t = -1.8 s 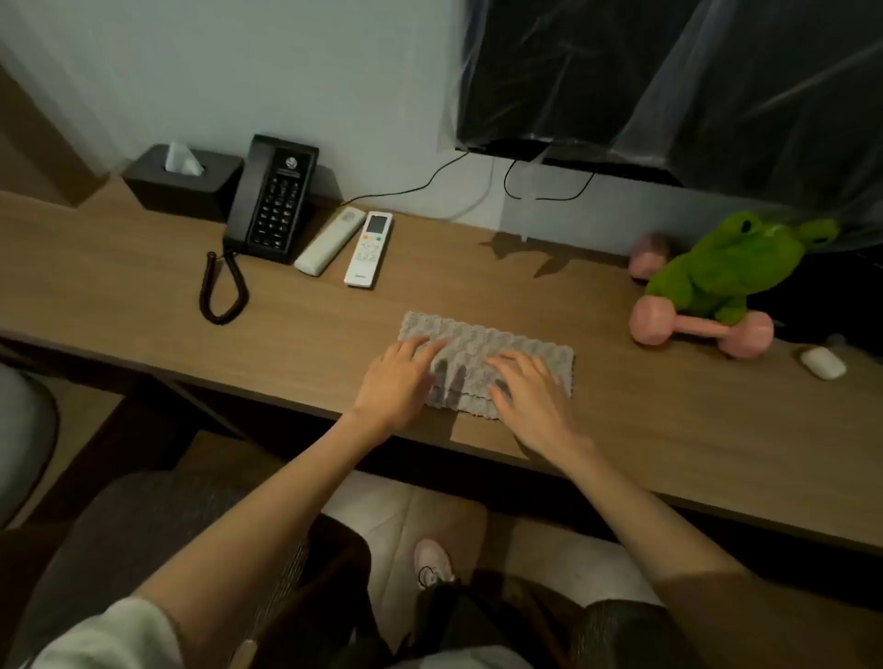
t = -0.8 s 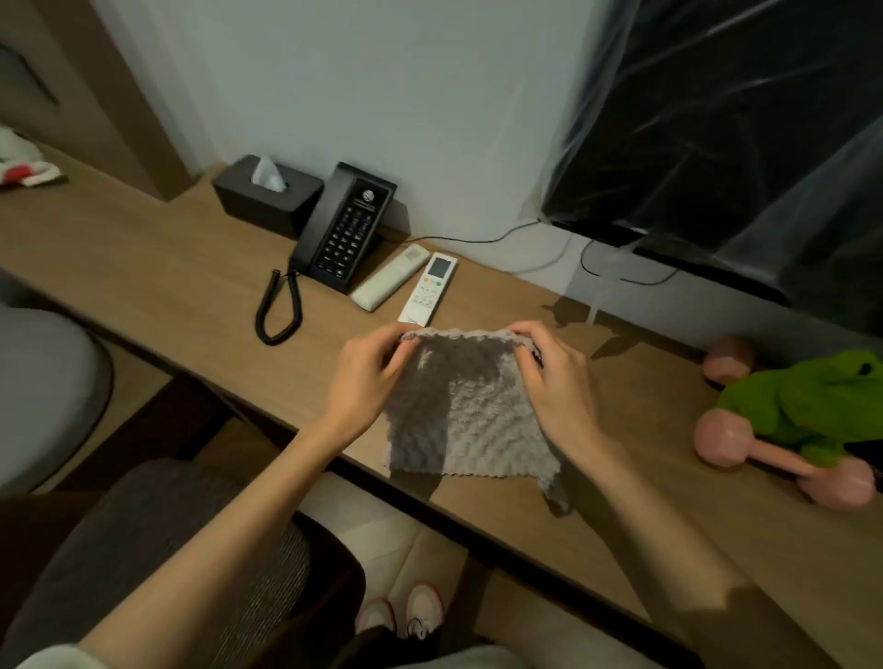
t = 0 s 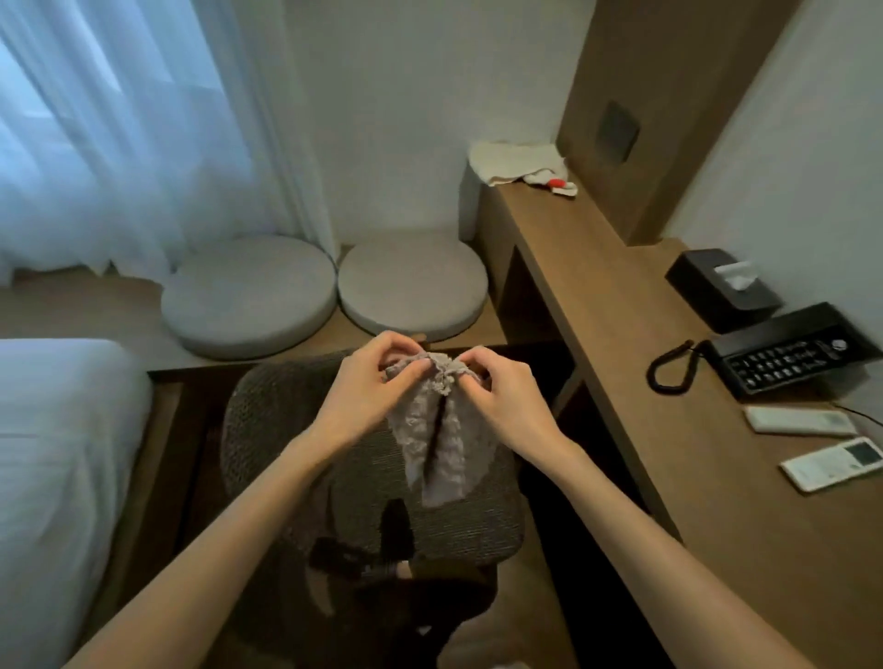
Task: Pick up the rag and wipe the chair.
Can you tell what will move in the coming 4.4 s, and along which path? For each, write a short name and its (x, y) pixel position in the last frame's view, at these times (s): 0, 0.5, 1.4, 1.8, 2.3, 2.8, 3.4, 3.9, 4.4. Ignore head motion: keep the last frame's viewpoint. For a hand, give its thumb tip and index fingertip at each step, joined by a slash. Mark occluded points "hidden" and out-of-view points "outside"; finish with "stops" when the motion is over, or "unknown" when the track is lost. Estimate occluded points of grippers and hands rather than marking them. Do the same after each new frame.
grey textured rag: (441, 425) (266, 417) (257, 451) (269, 461) (231, 475) (109, 468) (62, 453) (107, 532) (264, 488)
brown woven chair with wooden arms: (366, 476) (366, 476) (371, 449) (383, 456) (362, 458) (275, 461) (240, 458) (233, 459) (233, 459)
left hand: (426, 365)/(425, 351) (174, 418)/(170, 393) (210, 432)/(252, 414) (230, 426)/(263, 419) (201, 431)/(232, 427) (82, 417)/(116, 416) (19, 424)/(70, 408) (101, 514)/(125, 445) (248, 453)/(251, 450)
right hand: (454, 374)/(446, 369) (286, 370)/(288, 368) (191, 461)/(248, 444) (222, 473)/(260, 443) (192, 485)/(225, 456) (62, 474)/(98, 450) (39, 476)/(58, 447) (133, 527)/(130, 502) (307, 450)/(303, 450)

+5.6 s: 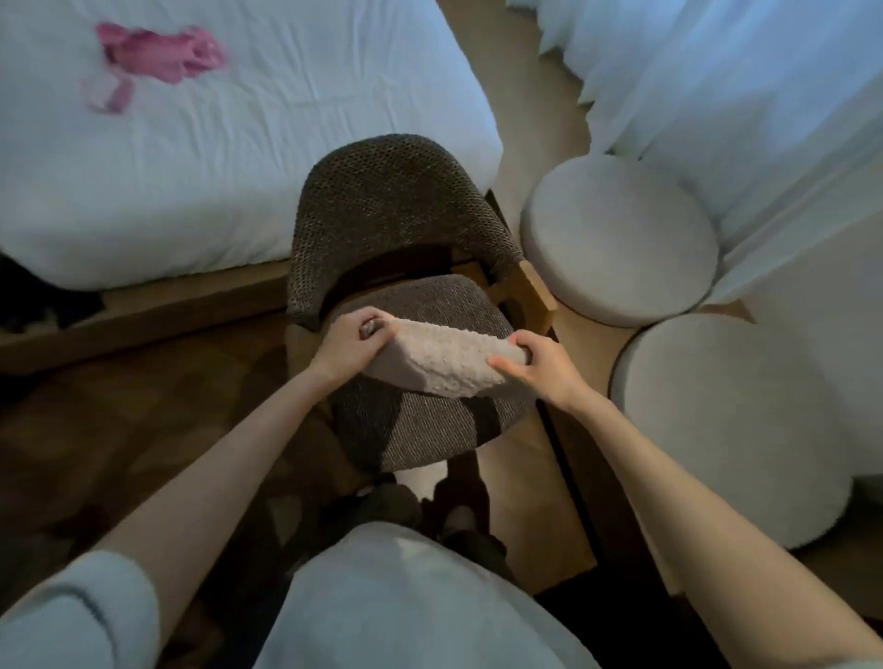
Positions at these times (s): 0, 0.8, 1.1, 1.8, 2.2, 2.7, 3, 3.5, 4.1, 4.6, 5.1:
grey textured rag: (444, 359) (395, 262) (379, 208) (382, 161) (383, 152) (363, 249) (385, 324) (416, 320) (411, 321) (403, 339) (419, 333)
left hand: (395, 327)/(398, 326) (340, 237)/(338, 240) (340, 200)/(337, 203) (351, 147)/(350, 150) (344, 149)/(346, 152) (331, 211)/(334, 217) (349, 266)/(350, 272) (375, 253)/(378, 254) (372, 268)/(375, 268) (373, 312)/(374, 325) (370, 293)/(375, 283)
right hand: (488, 359)/(498, 358) (430, 229)/(430, 229) (408, 176)/(409, 177) (406, 137)/(407, 142) (417, 135)/(413, 135) (414, 217)/(413, 221) (424, 291)/(426, 292) (449, 272)/(444, 266) (450, 292)/(440, 286) (421, 335)/(425, 325) (389, 334)/(386, 315)

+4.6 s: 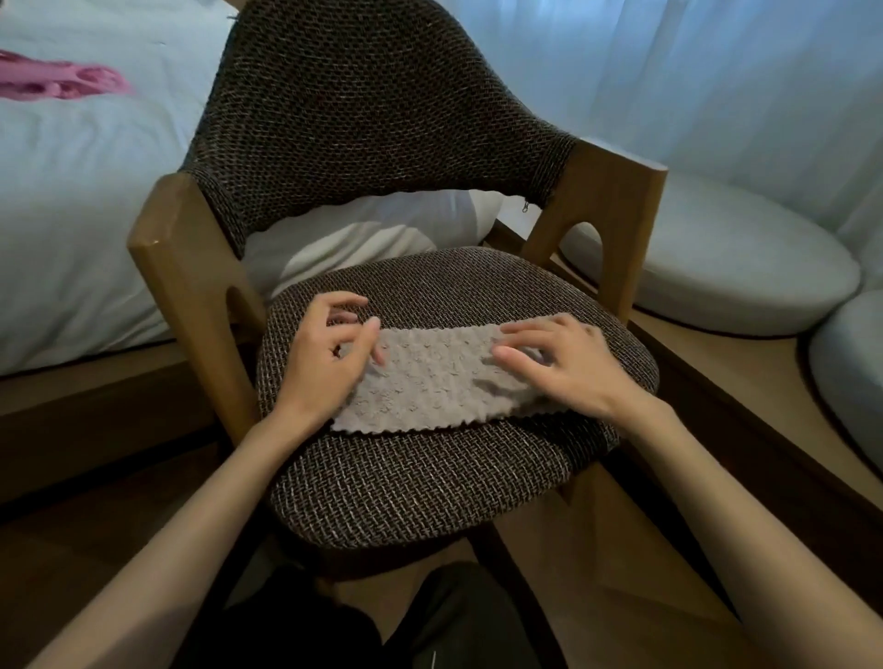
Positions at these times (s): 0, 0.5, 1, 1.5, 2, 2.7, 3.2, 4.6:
grey textured rag: (453, 377) (475, 368) (479, 343) (489, 346) (501, 294) (478, 364) (466, 337) (440, 273)
left hand: (376, 323)/(382, 357) (361, 314)/(367, 303) (370, 283)/(375, 271) (474, 385)/(475, 346) (434, 268)/(436, 255) (407, 312)/(411, 295) (380, 305)/(380, 290) (385, 281)/(380, 265)
right hand: (498, 343)/(487, 345) (415, 379)/(399, 350) (464, 294)/(458, 288) (490, 314)/(500, 331) (560, 211)/(560, 203) (449, 330)/(454, 313) (439, 331)/(437, 300) (421, 271)/(432, 283)

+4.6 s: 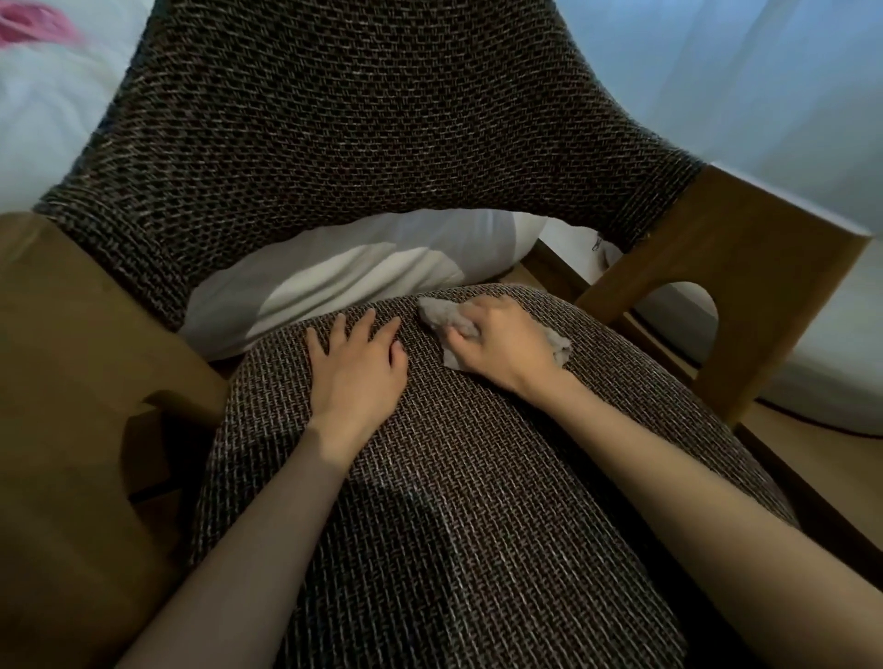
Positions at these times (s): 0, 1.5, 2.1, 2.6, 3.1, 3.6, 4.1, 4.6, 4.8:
grey textured rag: (476, 332) (622, 456) (707, 486) (712, 506) outside outside outside outside (265, 561)
left hand: (399, 340)/(393, 311) (468, 429)/(473, 389) (528, 504)/(530, 448) (474, 571)/(461, 492) (310, 614)/(338, 557) outside/(57, 630) (150, 653)/(87, 570) (106, 640)/(65, 552) (135, 614)/(93, 513)
right hand: (450, 329)/(464, 344) (598, 435)/(599, 449) (692, 463)/(682, 481) (715, 485)/(708, 488) outside outside outside outside (218, 563)/(223, 508)

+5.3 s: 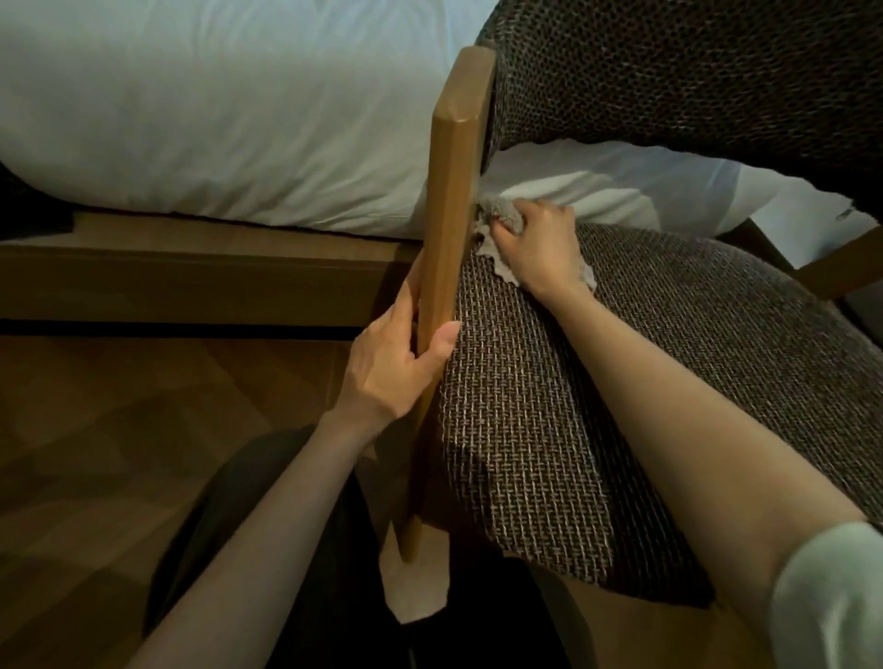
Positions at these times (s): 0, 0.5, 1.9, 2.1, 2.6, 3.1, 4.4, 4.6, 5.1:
grey textured rag: (508, 237) (563, 224) (748, 328) (685, 333) (686, 391) (594, 407) outside outside (737, 612)
left hand: (454, 319)/(428, 261) (457, 316)/(432, 284) (458, 305)/(434, 280) (465, 308)/(440, 272) (464, 307)/(435, 258) (472, 369)/(431, 278) (735, 474)/(736, 435) (761, 473)/(758, 433) (728, 481)/(740, 455)
right hand: (498, 215)/(505, 223) (560, 206)/(564, 212) (738, 330)/(755, 330) (676, 318)/(682, 334) (672, 395)/(691, 378) (578, 404)/(587, 386) outside outside (754, 633)/(772, 570)

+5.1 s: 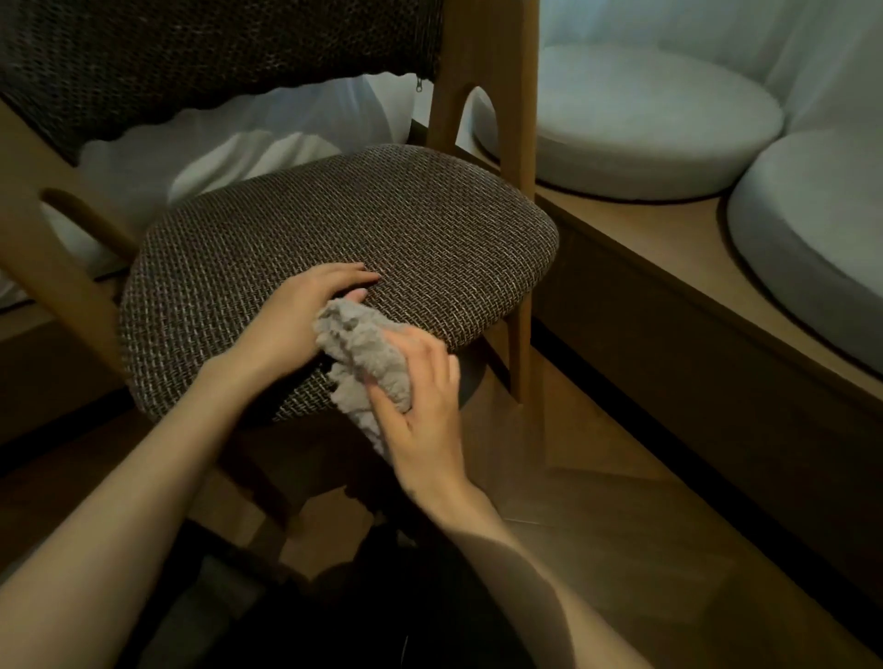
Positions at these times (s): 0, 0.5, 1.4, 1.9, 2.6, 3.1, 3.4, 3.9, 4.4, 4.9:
grey textured rag: (364, 364) (395, 263) outside outside outside outside outside outside outside outside
left hand: (366, 294)/(378, 275) (319, 261)/(319, 247) outside outside outside outside outside outside outside outside
right hand: (370, 368)/(380, 326) (380, 257)/(399, 232) outside outside outside outside outside outside/(461, 4) outside outside

